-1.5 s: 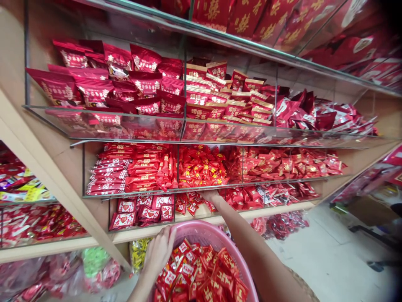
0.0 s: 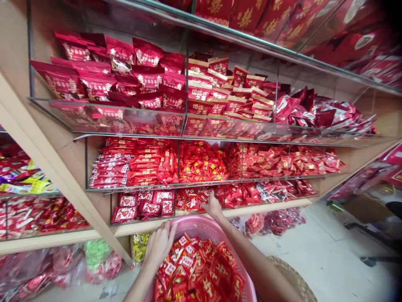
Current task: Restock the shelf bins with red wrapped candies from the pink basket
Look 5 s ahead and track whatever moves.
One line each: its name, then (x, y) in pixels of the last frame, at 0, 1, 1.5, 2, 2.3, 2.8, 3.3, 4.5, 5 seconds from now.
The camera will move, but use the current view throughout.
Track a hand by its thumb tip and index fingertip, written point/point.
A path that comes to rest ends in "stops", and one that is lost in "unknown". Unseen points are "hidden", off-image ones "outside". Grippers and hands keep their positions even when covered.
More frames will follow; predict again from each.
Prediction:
pink plastic basket: (200, 265) (194, 271) stops
red and white wrapped candy: hidden hidden hidden hidden hidden (203, 218) (193, 232) hidden hidden
right hand: (202, 203)/(206, 193) (183, 241)/(190, 244) (176, 239)/(181, 253) (191, 202)/(198, 196) (191, 202)/(197, 195) (204, 214)/(201, 214) (193, 234)/(191, 233) (207, 218)/(204, 219) (214, 202)/(211, 200)

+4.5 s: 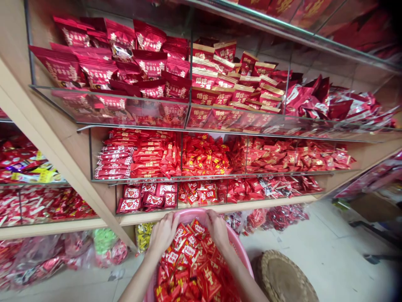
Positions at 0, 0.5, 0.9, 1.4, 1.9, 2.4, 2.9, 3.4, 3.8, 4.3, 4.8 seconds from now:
red and white wrapped candy: hidden hidden (209, 193) (211, 194) (195, 228) (195, 228) (195, 228) (195, 228) hidden hidden hidden
red and white wrapped candy: hidden hidden hidden hidden hidden hidden hidden (210, 195) (210, 206) (198, 224) (191, 225)
right hand: (209, 211)/(206, 212) (216, 195)/(214, 194) (215, 192)/(210, 190) (218, 191)/(217, 187) (195, 216)/(189, 215) (200, 203)/(196, 204) (205, 193)/(201, 189) (211, 197)/(208, 196) (217, 215)/(215, 214) (206, 223)/(206, 224) (200, 226)/(196, 225)

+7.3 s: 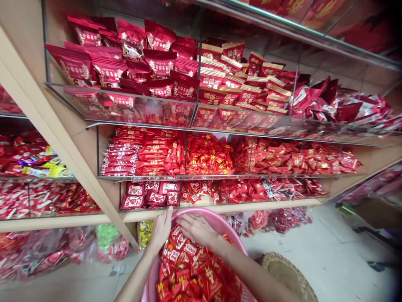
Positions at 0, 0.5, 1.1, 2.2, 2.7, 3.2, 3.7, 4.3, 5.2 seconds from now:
red and white wrapped candy: hidden hidden hidden hidden (210, 200) (200, 222) hidden hidden hidden
red and white wrapped candy: hidden hidden hidden hidden hidden hidden hidden (207, 191) (212, 202)
right hand: (183, 228)/(177, 223) (196, 182)/(197, 177) (192, 188)/(194, 182) (198, 184)/(196, 181) (209, 190)/(213, 201) (200, 215)/(203, 222) (196, 214)/(206, 224) (204, 196)/(210, 186) (215, 209)/(213, 199)

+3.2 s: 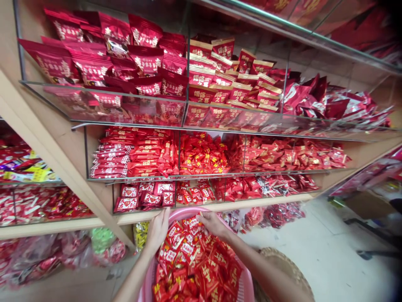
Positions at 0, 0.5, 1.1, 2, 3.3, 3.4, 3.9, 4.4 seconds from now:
pink plastic basket: (195, 258) (195, 254) (197, 254) (196, 259) (195, 258) (195, 256) (198, 249) (197, 249)
red and white wrapped candy: hidden hidden (203, 190) (207, 201) (196, 229) hidden hidden hidden
right hand: (196, 215)/(199, 222) (191, 214)/(202, 223) (199, 195)/(206, 185) (211, 208)/(208, 198) (194, 235)/(197, 231) (197, 216)/(198, 214) (196, 181)/(197, 177) (195, 180)/(196, 177)

